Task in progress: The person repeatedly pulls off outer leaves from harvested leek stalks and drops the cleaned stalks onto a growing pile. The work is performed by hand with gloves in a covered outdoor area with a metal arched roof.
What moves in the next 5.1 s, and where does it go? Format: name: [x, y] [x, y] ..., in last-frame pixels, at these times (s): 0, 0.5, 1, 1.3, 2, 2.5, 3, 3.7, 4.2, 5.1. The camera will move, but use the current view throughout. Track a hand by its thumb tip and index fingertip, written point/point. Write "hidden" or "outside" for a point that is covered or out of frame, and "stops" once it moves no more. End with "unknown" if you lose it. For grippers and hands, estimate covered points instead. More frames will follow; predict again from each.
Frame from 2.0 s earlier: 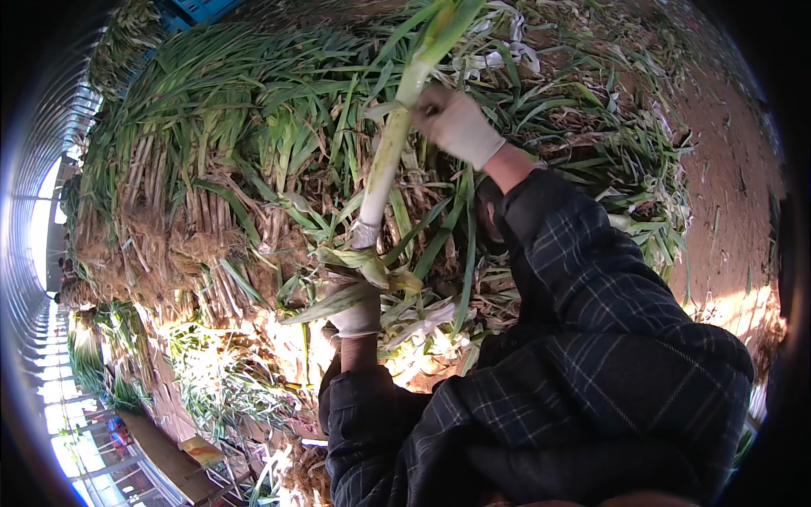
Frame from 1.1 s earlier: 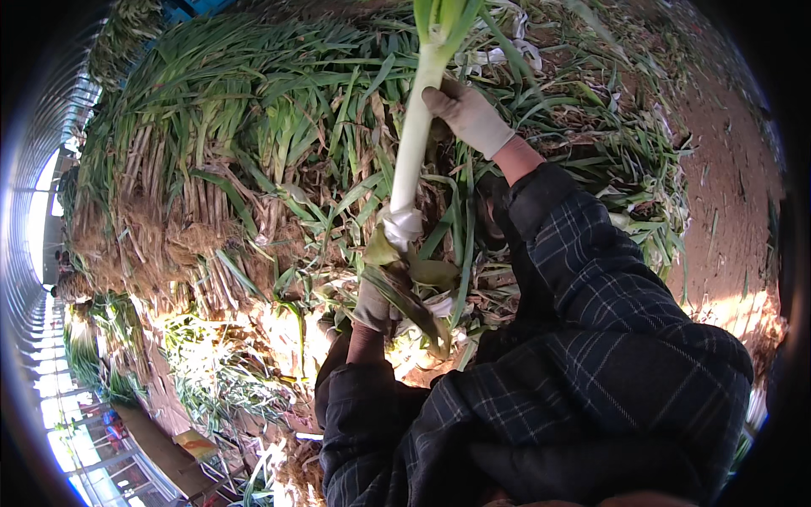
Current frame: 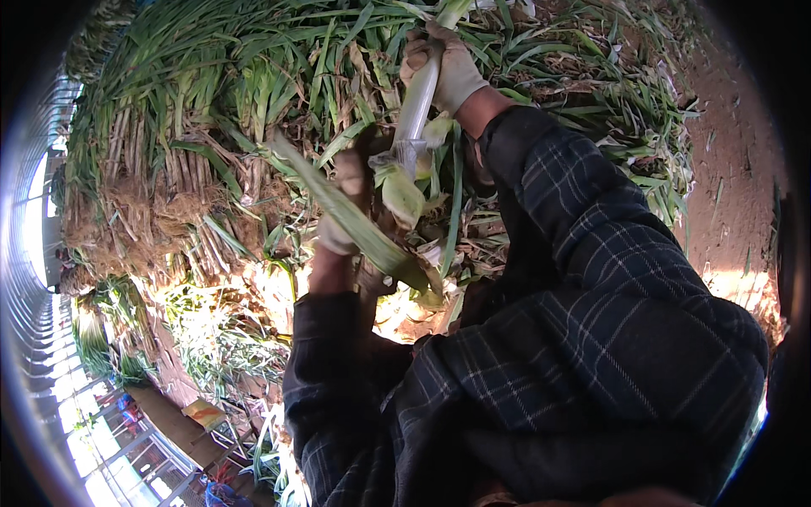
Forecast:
leek with long white stalk: [414, 112] [475, 117] [458, 65] [429, 78] [419, 141] [402, 111] [347, 183] outside hidden hidden
left hand: [363, 167]/[346, 167] [326, 358]/[331, 343] [402, 262]/[390, 251] [415, 163]/[353, 126] [365, 201]/[388, 209] [249, 323]/[219, 332] [265, 323]/[260, 324] [288, 472]/[294, 462] [209, 334]/[211, 327] [283, 250]/[285, 240]
right hand: [432, 26]/[413, 35] [548, 32]/[541, 33] [537, 8]/[529, 10] [476, 10]/[472, 13] [445, 2]/[442, 14] [505, 6]/[502, 18] [420, 54]/[409, 60] [250, 327]/[245, 309] [385, 184]/[386, 185] [399, 166]/[414, 149]

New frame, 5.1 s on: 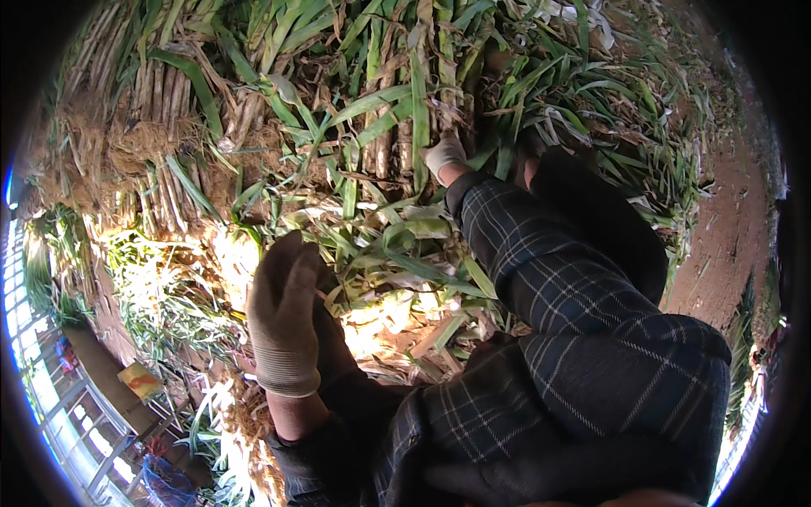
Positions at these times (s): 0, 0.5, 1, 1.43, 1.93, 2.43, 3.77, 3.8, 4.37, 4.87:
thick leek with green leaves: [446, 89] [422, 111] [423, 112] [452, 69] [439, 76] [428, 86] [494, 89] [494, 90] [450, 85] [434, 79]
left hand: [295, 261]/[294, 239] [339, 253]/[338, 232] [420, 267]/[380, 255] [395, 255]/[361, 249] [365, 238]/[334, 235] [396, 248]/[364, 241] [425, 236]/[392, 222] [427, 237]/[394, 222] [384, 226]/[358, 225] [393, 223]/[360, 213]
right hand: [422, 148]/[445, 134] [423, 169]/[414, 166] [389, 163]/[379, 169] outside [545, 29]/outside [507, 35]/[503, 36] [585, 19]/[561, 20] [588, 22]/[563, 21] [518, 33]/[522, 20] [528, 32]/[518, 24]

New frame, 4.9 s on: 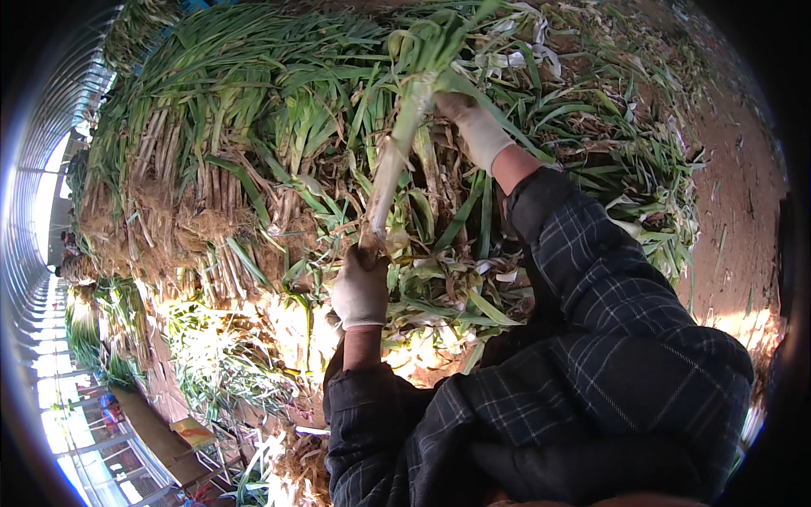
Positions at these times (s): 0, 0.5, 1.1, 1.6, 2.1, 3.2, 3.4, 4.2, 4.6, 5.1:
thick leek with green leaves: [393, 162] [394, 156] [451, 156] [440, 156] [386, 143] [429, 170] [413, 171] [441, 196] [405, 148] [427, 153]
left hand: [384, 258]/[364, 255] [386, 251]/[372, 251] [435, 286]/[442, 273] [436, 279]/[427, 271] [369, 252]/[351, 249] [373, 253]/[363, 259] [361, 257]/[347, 260] [376, 246]/[361, 263] [403, 258]/[395, 264] [422, 279]/[425, 276]
right hand: [437, 110]/[436, 105] [414, 253]/[416, 249] [479, 74]/[457, 69] [423, 132]/[417, 143] [445, 90]/[435, 92] [409, 279]/[402, 276] [461, 100]/[464, 89] [393, 345]/[384, 343] [454, 103]/[449, 103] [453, 95]/[441, 87]

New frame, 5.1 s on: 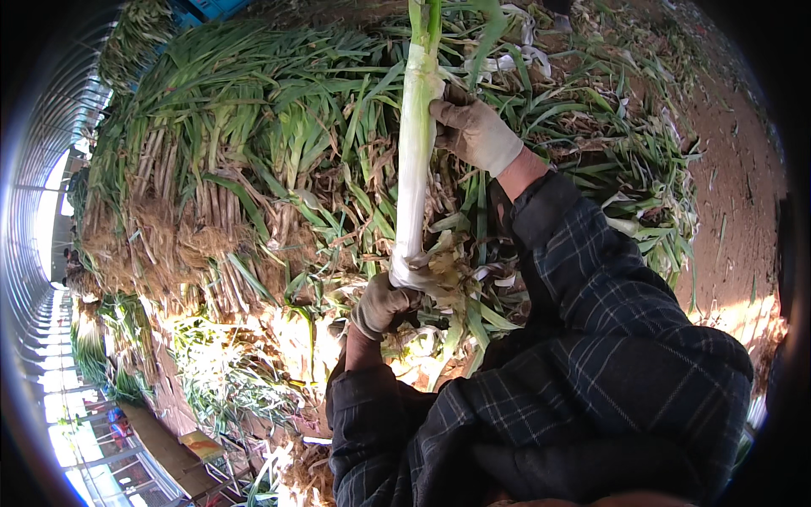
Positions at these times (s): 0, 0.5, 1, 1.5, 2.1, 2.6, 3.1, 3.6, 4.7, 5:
thick leek with green leaves: [413, 165] [393, 154] [408, 155] [412, 148] [407, 166] [412, 218] [447, 231] [462, 199] [397, 300] [279, 380]
left hand: [414, 289]/[419, 286] [402, 262]/[393, 259] [413, 266]/[397, 271] [417, 270]/[406, 271] [409, 269]/[396, 275] [370, 247]/[391, 231] [410, 361]/[432, 358] [252, 409]/[259, 403] [409, 379]/[361, 358] [338, 446]/[319, 446]
right hand: [435, 107]/[423, 99] [403, 298]/[389, 296] [420, 116]/[415, 116] [423, 121]/[416, 117] [413, 118]/[400, 132] [414, 131]/[401, 139] [451, 122]/[448, 123] [488, 168]/[486, 152] [406, 218]/[395, 230] [357, 379]/[342, 371]

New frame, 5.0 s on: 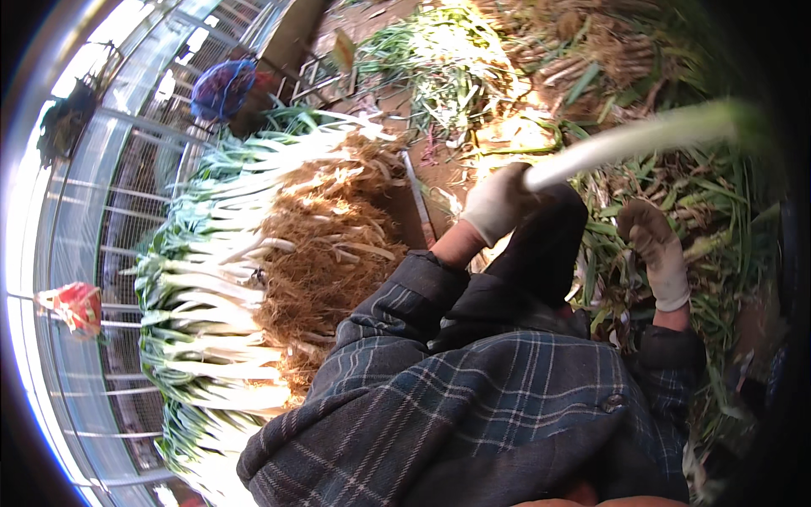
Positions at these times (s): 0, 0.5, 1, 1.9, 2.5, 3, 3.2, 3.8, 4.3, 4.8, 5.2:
thick leek with green leaves: [627, 142] [222, 195] hidden hidden hidden hidden hidden hidden hidden hidden hidden
slender leek with green leaves: [710, 243] [710, 243] [710, 243] [699, 248] [732, 215] [746, 234] [742, 221] [733, 200] [727, 219] [735, 214] [744, 214]
left hand: [539, 197]/[526, 173] [281, 174]/[272, 191] [621, 121]/[616, 119] [652, 207]/[651, 204] [647, 225]/[638, 208] [649, 228]/[639, 213] [646, 221]/[632, 207] [653, 184]/[649, 170] [651, 171]/[644, 156] [654, 206]/[646, 194] [665, 228]/[656, 223]
right hand: [653, 224]/[641, 205] [658, 253]/[652, 249] [639, 284]/[633, 294] [652, 261]/[655, 268] [725, 215]/[721, 203] [751, 238]/[763, 231] [749, 236]/[748, 225] [756, 243]/[747, 232] [747, 248]/[746, 241] [654, 241]/[653, 237] [754, 243]/[748, 230]

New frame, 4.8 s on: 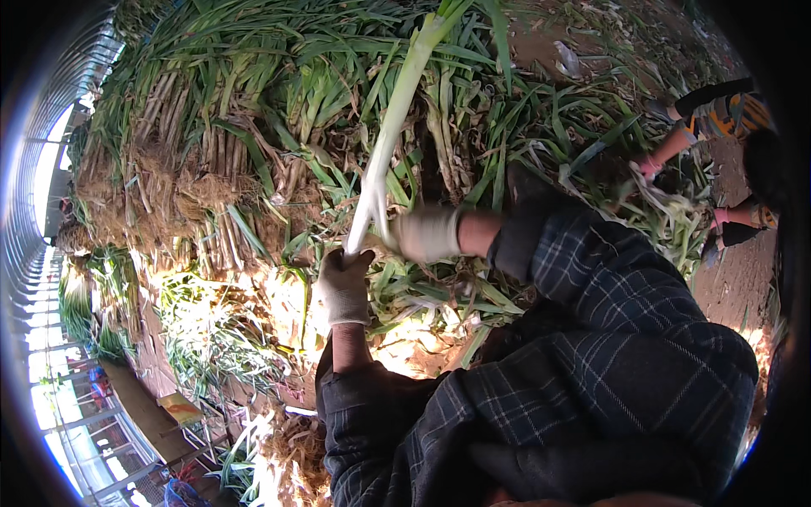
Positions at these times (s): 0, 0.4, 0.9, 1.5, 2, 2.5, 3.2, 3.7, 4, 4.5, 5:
slender leek with green leaves: [389, 137] [385, 134] [449, 134] [452, 128] [464, 137] [445, 131] [424, 141] [437, 146] [410, 139] [461, 175] [486, 192]
left hand: [367, 251]/[354, 253] [394, 249]/[388, 253] [428, 279]/[427, 285] [426, 268]/[412, 272] [430, 284]/[429, 277] [429, 281]/[428, 256] [404, 254]/[386, 265] [387, 256]/[384, 258] [398, 244]/[385, 248] [403, 252]/[402, 239] [414, 343]/[431, 327]
right hand: [410, 249]/[406, 240] [439, 80]/[421, 87] [413, 109]/[404, 115] [480, 59]/[455, 56] [471, 65]/[455, 67] [485, 59]/[466, 71] [438, 93]/[442, 82] [425, 290]/[409, 288] [448, 306]/[447, 301] [452, 96]/[435, 101] [484, 82]/[476, 86]

